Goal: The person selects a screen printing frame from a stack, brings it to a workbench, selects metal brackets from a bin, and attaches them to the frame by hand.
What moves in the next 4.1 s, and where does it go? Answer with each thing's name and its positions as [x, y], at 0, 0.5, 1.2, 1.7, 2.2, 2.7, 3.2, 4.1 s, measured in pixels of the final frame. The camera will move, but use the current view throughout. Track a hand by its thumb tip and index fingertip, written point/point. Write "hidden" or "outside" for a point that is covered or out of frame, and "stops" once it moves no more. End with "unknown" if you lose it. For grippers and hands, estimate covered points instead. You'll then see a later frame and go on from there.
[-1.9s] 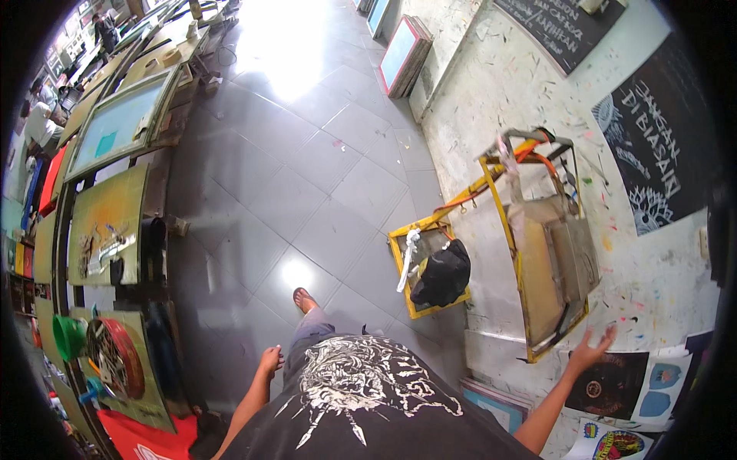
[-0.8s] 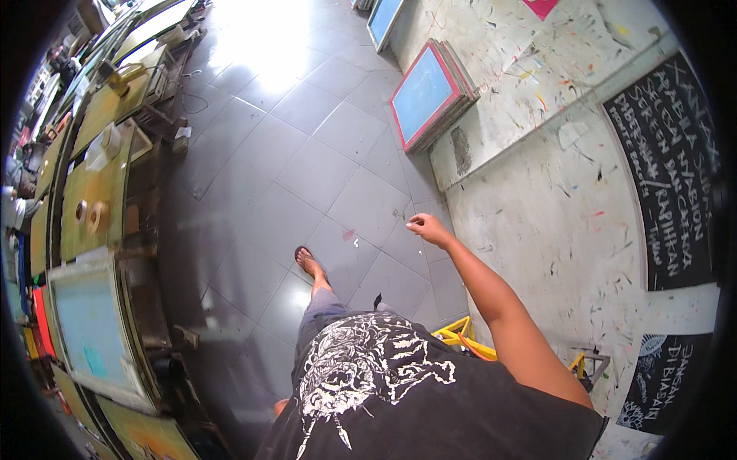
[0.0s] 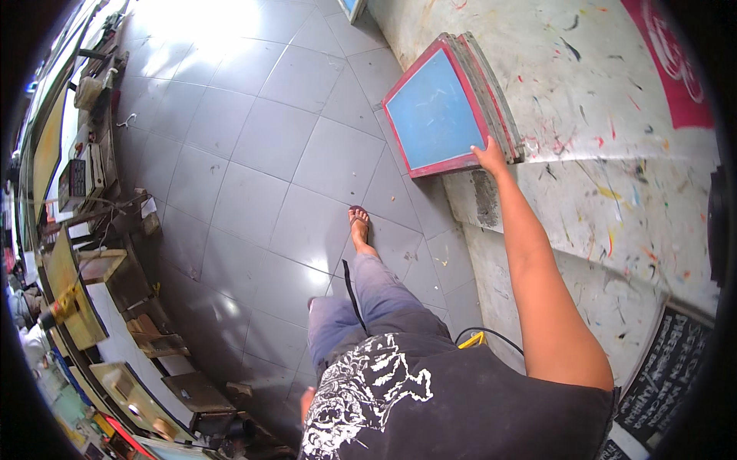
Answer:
metal screen printing frame with light blue mesh: [435, 110] [434, 108] [432, 104] [377, 108] [340, 279] [372, 337] [412, 321] [425, 404]
left hand: [301, 381]/[309, 382] [293, 373]/[300, 371] [312, 376]/[319, 374] [302, 370]/[307, 366] [256, 361]/[288, 354] [416, 390]/[416, 394] [496, 299]/[493, 314] [521, 281]/[529, 305]
right hand: [471, 147]/[489, 136] [468, 135]/[492, 121] [473, 126]/[494, 113] [406, 153]/[413, 134] [405, 314]/[390, 314] [422, 313]/[410, 327] [430, 234]/[430, 242] [369, 255]/[344, 258]

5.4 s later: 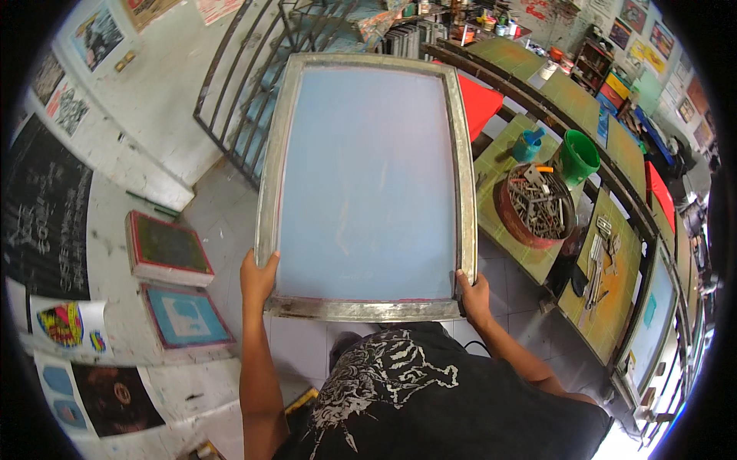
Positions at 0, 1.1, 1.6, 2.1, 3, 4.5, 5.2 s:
metal screen printing frame with light blue mesh: [367, 182] [411, 119] [408, 132] [405, 138] [404, 144] stops
left hand: [275, 252]/[266, 252] [341, 128]/[336, 126] [348, 134]/[345, 134] [347, 139]/[346, 139] [350, 143]/[347, 143] [345, 149]/[343, 151] [344, 152]/[343, 154]
right hand: [459, 272]/[461, 277] [431, 192]/[440, 203] [429, 189]/[436, 200] [423, 190]/[430, 199] [420, 196]/[426, 203] [412, 199]/[419, 204] [410, 203]/[417, 207]

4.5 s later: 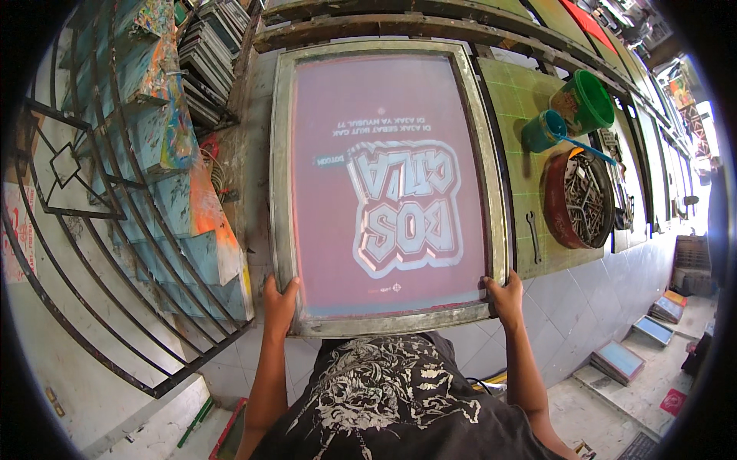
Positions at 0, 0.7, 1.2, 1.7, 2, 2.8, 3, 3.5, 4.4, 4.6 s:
metal screen printing frame with light blue mesh: [387, 182] [384, 180] [385, 181] [388, 197] [382, 200] [379, 199] [381, 189] [378, 187] [374, 179] [375, 179]
left hand: [296, 279]/[286, 272] [296, 278]/[287, 272] [294, 280]/[288, 271] [286, 299]/[284, 284] [285, 297]/[283, 283] [285, 296]/[282, 283] [286, 295]/[283, 281] [288, 295]/[284, 282] [374, 169]/[375, 133] [377, 167]/[378, 131]
right hand: [488, 279]/[493, 273] [484, 283]/[489, 275] [487, 279]/[489, 271] [494, 276]/[491, 278] [493, 273]/[489, 278] [488, 275]/[486, 278] [488, 278]/[485, 278] [487, 267]/[483, 261] [483, 249]/[491, 239] [483, 256]/[491, 245]

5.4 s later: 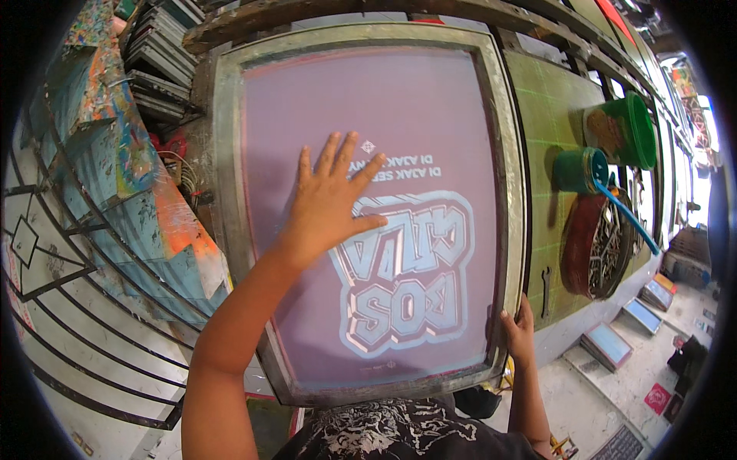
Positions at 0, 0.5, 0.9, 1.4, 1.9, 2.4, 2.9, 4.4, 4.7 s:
metal screen printing frame with light blue mesh: [373, 214] [375, 219] [380, 224] [383, 216] [378, 210] [375, 214] [377, 216] [382, 246] [380, 244]
left hand: [380, 218]/[381, 156] [371, 191]/[369, 136] [368, 188]/[371, 135] [364, 183]/[368, 132] [354, 166]/[366, 130] [229, 284]/[210, 256] [267, 324]/[254, 300] [359, 385]/[352, 369] [379, 401]/[381, 386]
right hand: [502, 313]/[510, 293] [434, 376]/[449, 343] [380, 396]/[386, 366] [374, 390]/[384, 360] [375, 390]/[385, 358] [490, 341]/[515, 320] [494, 315]/[512, 293] [503, 353]/[514, 336] [492, 361]/[501, 349]

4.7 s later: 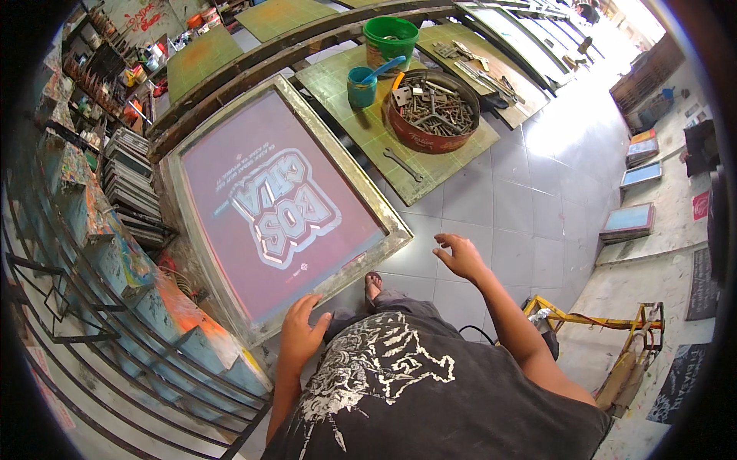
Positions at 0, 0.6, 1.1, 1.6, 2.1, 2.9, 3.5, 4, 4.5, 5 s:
dark Y-shaped socket wrench: [433, 115] [433, 115] [433, 115] [433, 115] [433, 115] [433, 115] [437, 120] [440, 97] [484, 63] [506, 82]
long metal bolt: hidden hidden hidden [453, 107] [451, 107] [417, 134] [419, 147] [416, 157] [416, 158] [421, 153]
left hand: [326, 316]/[318, 298] [355, 318]/[342, 303] [426, 285]/[407, 276] [417, 262]/[402, 251] [442, 130]/[431, 126] [412, 141]/[412, 140] [416, 157]/[412, 154] [416, 171]/[413, 167] [414, 170]/[412, 167] [420, 158]/[420, 155]
right hand: [436, 251]/[438, 238] [472, 126]/[471, 121] [449, 112]/[445, 110] [460, 106]/[459, 108] [465, 106]/[460, 107] [451, 118]/[448, 114] [440, 109]/[432, 104] [449, 85]/[443, 81] [503, 64]/[500, 64] [521, 91]/[522, 91]

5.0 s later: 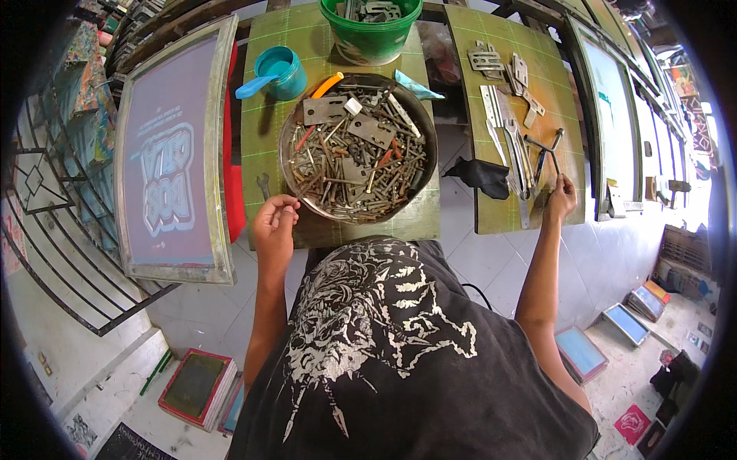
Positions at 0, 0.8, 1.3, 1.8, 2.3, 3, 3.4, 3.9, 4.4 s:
long metal bolt: [297, 199] [318, 198] [321, 197] [332, 221] [313, 222] [313, 217] [318, 203] [198, 48] [242, 23]
small metal nut: hidden hidden [410, 117] [336, 221] hidden hidden hidden hidden hidden
second long metal bolt: hidden hidden hidden hidden [388, 186] [373, 176] [358, 169] [371, 183] [370, 187]
left hand: [290, 206]/[294, 201] [320, 199]/[318, 188] [330, 200]/[314, 167] [328, 212]/[338, 207] [297, 213]/[309, 206] [300, 209]/[314, 200] [302, 188]/[324, 182] [200, 32]/[202, 37] [248, 15]/[246, 18]
right hand: [559, 176]/[561, 175] [395, 103]/[396, 103] [415, 115]/[406, 124] [339, 235]/[337, 223] [408, 170]/[405, 161] [387, 166]/[387, 159] [358, 171]/[356, 175] [372, 189]/[371, 190] [370, 196]/[374, 196]

